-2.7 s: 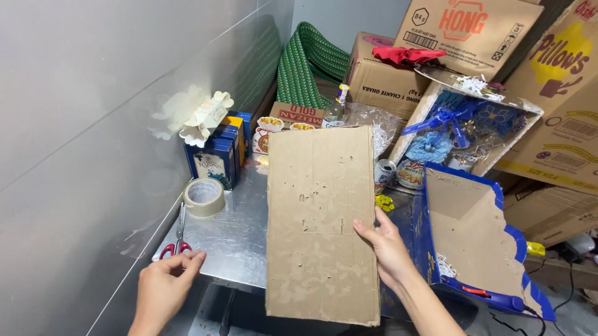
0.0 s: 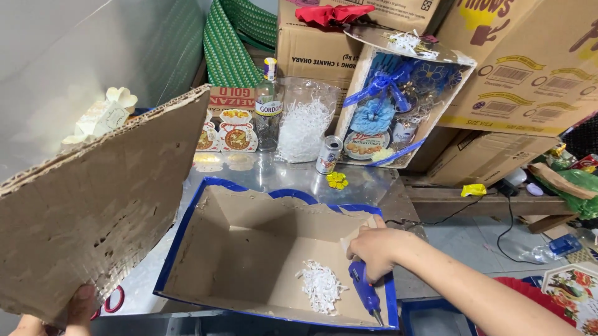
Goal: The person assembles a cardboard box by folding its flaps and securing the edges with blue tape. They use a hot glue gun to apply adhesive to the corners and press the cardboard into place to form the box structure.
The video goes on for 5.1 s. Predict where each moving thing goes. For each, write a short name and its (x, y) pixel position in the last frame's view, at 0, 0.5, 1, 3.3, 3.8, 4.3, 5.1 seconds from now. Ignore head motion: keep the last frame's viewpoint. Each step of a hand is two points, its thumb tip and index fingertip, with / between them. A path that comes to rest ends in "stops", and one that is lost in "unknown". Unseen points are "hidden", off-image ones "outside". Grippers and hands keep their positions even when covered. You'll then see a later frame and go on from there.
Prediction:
flat brown cardboard sheet: (98, 210) (88, 195) hidden hidden hidden (248, 183) (294, 234)
blue hot glue gun: (363, 285) (406, 220) (404, 244) hidden hidden (412, 248) (412, 248)
clump of white shredded paper: (320, 286) (320, 286) (320, 286) (325, 64) hidden hidden hidden
left hand: (89, 285)/(73, 283) (64, 282)/(48, 277) unknown
right hand: (374, 278)/(349, 260) (413, 232)/(403, 205) (405, 257)/(417, 242) (325, 62)/(337, 56) (314, 65)/(310, 56) (295, 138)/(285, 137) (367, 222)/(377, 230)

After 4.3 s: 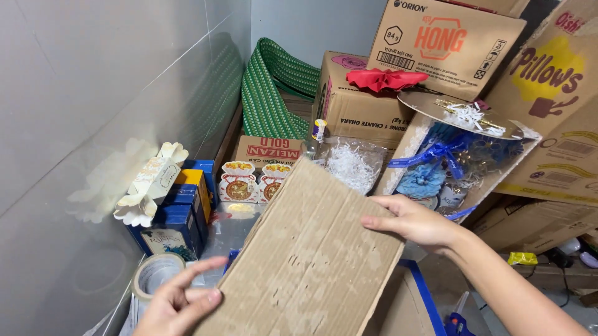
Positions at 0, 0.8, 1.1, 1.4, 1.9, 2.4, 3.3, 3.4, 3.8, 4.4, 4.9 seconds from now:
flat brown cardboard sheet: (304, 266) (343, 320) (331, 325) (327, 324) (324, 326) (324, 328) (322, 332) (322, 330) (319, 334) outside outside
blue-edged cardboard box: (397, 303) (397, 303) (397, 303) (397, 303) (397, 303) (397, 303) (397, 303) (397, 303) (397, 303) (397, 303) outside
left hand: (218, 295)/(226, 259) (203, 309)/(205, 284) (231, 313)/(233, 289) (231, 318)/(233, 287) (245, 329)/(236, 291) outside/(323, 267) outside/(313, 266) (318, 335)/(312, 266) (316, 312)/(307, 268) (323, 323)/(307, 272) outside/(304, 270)
right hand: (362, 222)/(346, 215) (436, 322)/(443, 327) (420, 327)/(414, 332) (417, 328)/outside (408, 322)/(425, 325) (405, 324)/(425, 330) outside/(413, 309) outside/(409, 307) outside/(409, 309) outside outside/(443, 317)

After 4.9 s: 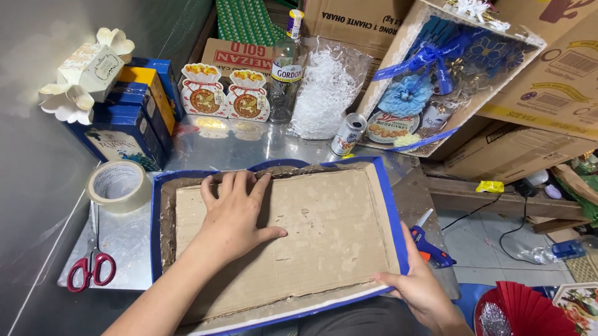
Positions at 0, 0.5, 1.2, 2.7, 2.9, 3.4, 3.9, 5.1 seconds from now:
flat brown cardboard sheet: (280, 238) (279, 245) (279, 242) (237, 192) stops
blue-edged cardboard box: (280, 245) (279, 254) (280, 248) (282, 285) (283, 282) (284, 286) stops
left hand: (285, 235)/(267, 175) (288, 243)/(272, 184) (296, 215)/(259, 183) (297, 179)/(299, 171) (300, 203)/(286, 218) (297, 201)/(276, 209) (296, 200)/(282, 215) (293, 200)/(286, 215)
right hand: (375, 274)/(402, 222) (373, 284)/(378, 262) (410, 250)/(379, 252) (311, 221)/(328, 220) (310, 218)/(322, 217) (305, 224)/(315, 223) (290, 236)/(298, 230) (291, 244)/(299, 239)

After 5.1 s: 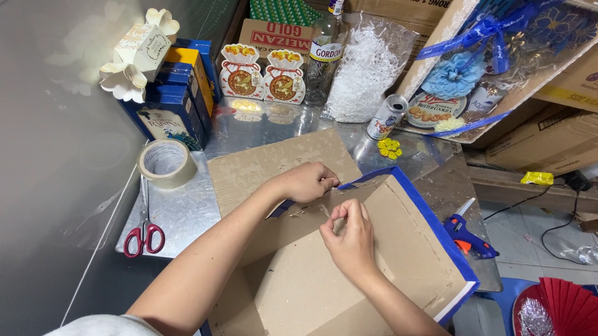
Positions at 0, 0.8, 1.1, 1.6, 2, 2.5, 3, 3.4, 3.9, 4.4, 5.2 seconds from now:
blue-edged cardboard box: (322, 266) (319, 256) (320, 257) (324, 258) (328, 267) (328, 267) (333, 265) (339, 267) (343, 273) (345, 275) (362, 233)
left hand: (332, 181)/(324, 196) (330, 173)/(327, 184) (323, 186)/(326, 178) (318, 184)/(327, 181) (345, 195)/(349, 173) (206, 286)/(217, 284) (221, 277)/(217, 241) (204, 283)/(223, 252) (199, 293)/(220, 262) (200, 297)/(219, 267) (207, 242)/(224, 215)
right hand: (331, 224)/(340, 219) (465, 226)/(487, 233) (455, 231)/(472, 233) (471, 239)/(492, 247) (411, 236)/(432, 239) (311, 261)/(319, 245) (262, 328)/(259, 314) outside/(259, 333) outside outside (256, 318)/(270, 294)

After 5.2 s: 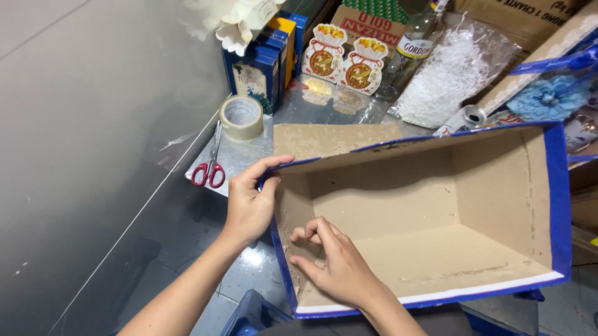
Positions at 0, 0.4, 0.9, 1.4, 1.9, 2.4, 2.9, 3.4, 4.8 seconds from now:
blue-edged cardboard box: (411, 215) (406, 199) (409, 197) (407, 193) (403, 190) (403, 185) (401, 182) (398, 175) (411, 203)
left hand: (272, 179)/(292, 161) (291, 149)/(315, 133) (299, 142)/(323, 125) (294, 141)/(316, 125) (283, 140)/(300, 124) (276, 143)/(290, 125) (273, 145)/(286, 128) (265, 148)/(277, 130) (284, 146)/(302, 132)
right hand: (293, 259)/(309, 243) (299, 225)/(321, 205) (302, 218)/(322, 208) (301, 219)/(319, 207) (294, 222)/(310, 205) (294, 224)/(303, 210) (291, 220)/(301, 206) (289, 220)/(294, 208) (296, 223)/(305, 216)

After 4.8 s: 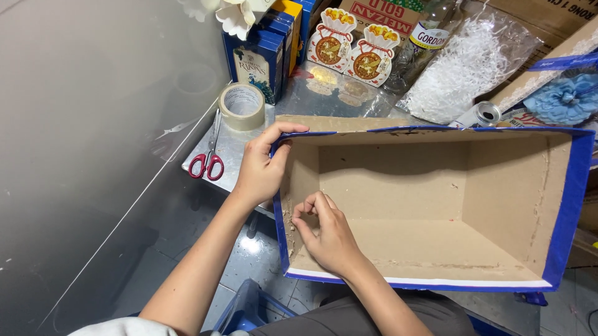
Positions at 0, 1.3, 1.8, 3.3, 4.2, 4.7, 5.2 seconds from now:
blue-edged cardboard box: (420, 207) (419, 206) (421, 210) (418, 204) (403, 171) (417, 188) (417, 188)
left hand: (287, 142)/(307, 127) (286, 139)/(306, 124) (287, 141)/(306, 127) (282, 144)/(302, 131) (275, 142)/(294, 123) (287, 142)/(306, 126) (286, 143)/(305, 128)
right hand: (297, 222)/(306, 216) (294, 220)/(305, 214) (293, 221)/(305, 216) (300, 231)/(307, 227) (307, 225)/(314, 211) (303, 228)/(304, 222) (306, 246)/(311, 238)

